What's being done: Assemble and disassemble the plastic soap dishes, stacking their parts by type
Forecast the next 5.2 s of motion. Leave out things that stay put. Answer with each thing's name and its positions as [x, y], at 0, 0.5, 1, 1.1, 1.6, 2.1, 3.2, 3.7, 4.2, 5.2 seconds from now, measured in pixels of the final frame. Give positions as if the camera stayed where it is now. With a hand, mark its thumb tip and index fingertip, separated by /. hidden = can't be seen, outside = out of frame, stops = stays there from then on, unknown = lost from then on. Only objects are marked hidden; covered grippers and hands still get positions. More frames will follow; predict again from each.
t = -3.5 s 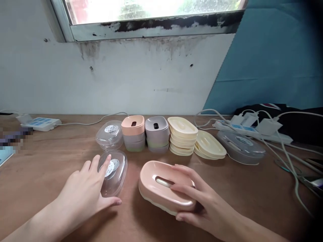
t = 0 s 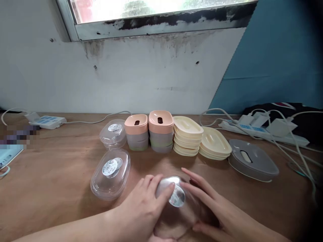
clear lid with round sticker: [176, 204] [113, 168] [111, 167] stops
gray slotted soap dish tray: [251, 159] [252, 163] [199, 188] [183, 195] [175, 174] [137, 113] [139, 116] [139, 119] [136, 119] [136, 119]
cream soap dish base: [248, 161] [250, 162] [192, 183] [177, 188] [173, 203] [170, 194] hidden [174, 184] [215, 137] hidden
nested cream soap dish bases: [188, 126] [188, 126] [188, 126] [188, 126] [188, 126] [188, 126] [188, 126] [188, 126] [188, 126] [217, 133]
left hand: [166, 240]/[174, 186] [119, 182]/[113, 158] [162, 223]/[161, 171] [174, 232]/[171, 176] [165, 204]/[172, 158] [147, 119]/[129, 118] [145, 117]/[138, 120] [145, 125]/[141, 116] [166, 210]/[175, 192] [175, 231]/[179, 213]
right hand: [198, 223]/[180, 185] [235, 178]/[241, 153] unknown

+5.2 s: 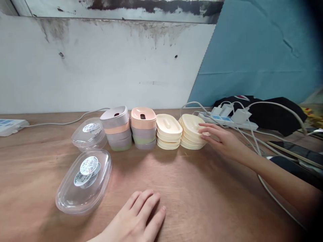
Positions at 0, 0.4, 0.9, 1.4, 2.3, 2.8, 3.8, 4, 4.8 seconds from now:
nested cream soap dish bases: [194, 125] [194, 126] [194, 126] [194, 126] [174, 121] [171, 122] stops
left hand: [160, 228]/[163, 208] [157, 232]/[159, 193] [150, 205]/[150, 172] [144, 195]/[146, 169] stops
right hand: [202, 136]/[198, 136] [191, 159]/[182, 143] [168, 203]/[152, 180] [168, 204]/[152, 182] [179, 132]/[177, 131] [197, 125]/[195, 120] [161, 195]/[148, 177] unknown

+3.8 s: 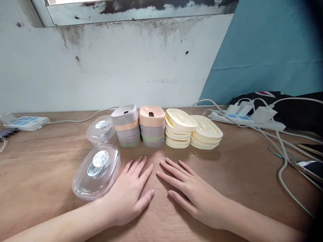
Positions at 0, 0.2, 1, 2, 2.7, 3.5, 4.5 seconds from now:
cream soap dish base: [207, 128] [207, 128] [207, 128] [205, 127] [164, 176] [158, 175] [161, 173]

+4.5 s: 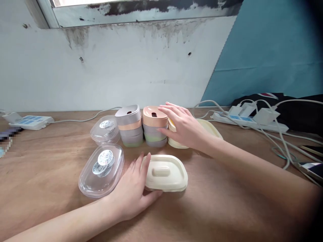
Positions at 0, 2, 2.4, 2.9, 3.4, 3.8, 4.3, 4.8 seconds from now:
pink slotted soap dish tray: [154, 116] [167, 165] [169, 169] [169, 170] [169, 170] [169, 171] [167, 172] [168, 175]
clear lid with round sticker: [102, 165] [102, 165] [102, 165] [102, 165] [102, 165] [105, 167] [125, 161] [157, 159]
cream soap dish base: [165, 172] [160, 184] [168, 171] [167, 170] [167, 169] [167, 169] [166, 170] [167, 172]
left hand: [158, 191]/[150, 156] [155, 183]/[142, 145] [155, 186]/[149, 151] [158, 189]/[155, 154] [161, 198]/[159, 160] [114, 182]/[99, 154] [123, 178]/[116, 139] [153, 183]/[149, 147]
right hand: [159, 128]/[156, 111] [192, 182]/[174, 171] [188, 187]/[172, 172] [187, 185]/[177, 157] [186, 188]/[175, 158] [186, 188]/[176, 158] [185, 188]/[178, 151] [189, 193]/[180, 149]

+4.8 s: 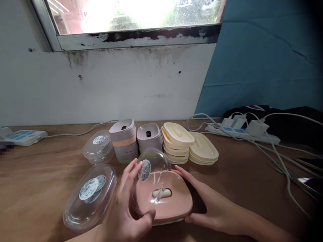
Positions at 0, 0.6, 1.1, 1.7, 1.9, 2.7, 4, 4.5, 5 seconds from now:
pink slotted soap dish tray: [164, 196] [164, 199] [164, 200] [165, 199] [164, 197] [169, 202] [227, 155] stops
clear lid with round sticker: [150, 179] [163, 192] [164, 193] [165, 194] [165, 190] [169, 195] [227, 148] stops
left hand: [146, 208]/[141, 166] [158, 228]/[165, 193] [159, 230]/[163, 189] [158, 226]/[165, 192] [157, 217]/[157, 177] [158, 220]/[152, 174] unknown
right hand: [187, 219]/[175, 166] [187, 220]/[174, 178] [186, 217]/[176, 181] [186, 219]/[173, 178] [183, 216]/[172, 177] [189, 230]/[176, 183] unknown

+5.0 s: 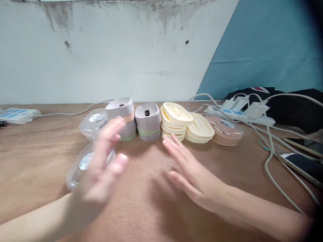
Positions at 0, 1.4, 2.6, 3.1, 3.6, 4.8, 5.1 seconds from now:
cream soap dish base: [200, 125] [200, 125] [200, 125] [198, 125] [212, 109] [155, 160] [156, 160]
right hand: [169, 173]/[163, 143] [160, 181]/[151, 158] [167, 169]/[164, 163] [194, 130]/[200, 134] [206, 122]/[211, 121] [169, 179]/[161, 146] [169, 175]/[161, 148]

